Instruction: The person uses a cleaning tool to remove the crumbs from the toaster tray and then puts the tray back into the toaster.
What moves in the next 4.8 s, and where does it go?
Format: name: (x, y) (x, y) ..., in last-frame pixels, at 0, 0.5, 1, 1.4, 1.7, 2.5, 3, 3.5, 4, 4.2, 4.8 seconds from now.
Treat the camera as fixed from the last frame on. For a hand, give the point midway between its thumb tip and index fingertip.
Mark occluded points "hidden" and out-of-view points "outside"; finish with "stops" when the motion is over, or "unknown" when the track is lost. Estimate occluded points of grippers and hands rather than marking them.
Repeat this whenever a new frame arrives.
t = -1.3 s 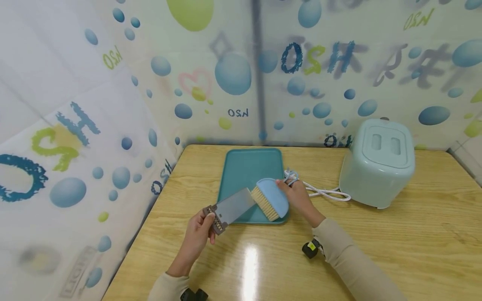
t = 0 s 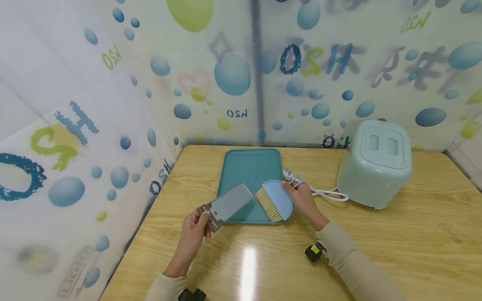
gray metal crumb tray: (228, 205) (231, 205) (239, 205) (239, 207) (238, 207) (238, 209) (239, 209) (240, 209) (251, 211) (258, 209) (279, 208)
light blue hand brush: (276, 200) (280, 200) (298, 211) (311, 221) (324, 230) (329, 235) (333, 236) (333, 238) (340, 234) stops
left hand: (206, 214) (208, 213) (215, 212) (217, 213) (215, 216) (215, 215) (216, 215) (216, 216) (227, 221) (233, 222) (256, 222)
right hand: (282, 188) (288, 189) (303, 199) (319, 210) (329, 220) (348, 225) (353, 232) (353, 237) (356, 232) (361, 219) (380, 179)

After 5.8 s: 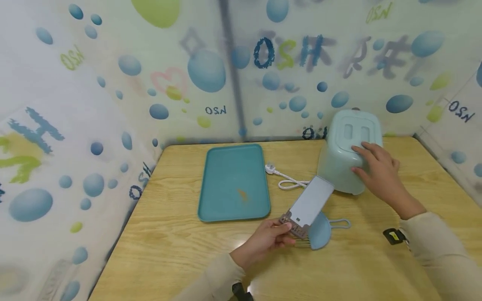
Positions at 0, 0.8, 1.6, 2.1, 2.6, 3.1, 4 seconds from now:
gray metal crumb tray: (310, 206) (328, 218) (334, 214) (339, 211) (340, 205) stops
left hand: (288, 227) (313, 233) (324, 233) (330, 229) (329, 221) (332, 221) (332, 216)

